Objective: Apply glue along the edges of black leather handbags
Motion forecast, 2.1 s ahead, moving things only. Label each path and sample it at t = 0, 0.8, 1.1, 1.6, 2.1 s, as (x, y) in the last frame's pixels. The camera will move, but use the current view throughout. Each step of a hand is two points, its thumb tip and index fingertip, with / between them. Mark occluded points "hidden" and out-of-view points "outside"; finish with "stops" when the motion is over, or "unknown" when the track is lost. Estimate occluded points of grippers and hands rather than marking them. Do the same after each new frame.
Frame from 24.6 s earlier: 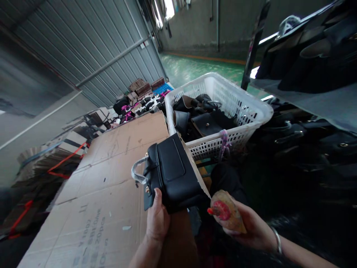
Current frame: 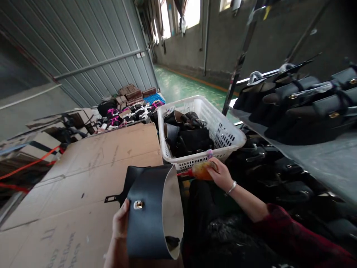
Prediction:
glue squeeze bottle with red nozzle: (201, 171) (204, 182) (201, 173) (201, 180) (206, 198)
right hand: (205, 166)/(207, 167) (206, 175)/(209, 177) (204, 167)/(207, 169) (203, 174)/(206, 176) (208, 188)/(210, 189)

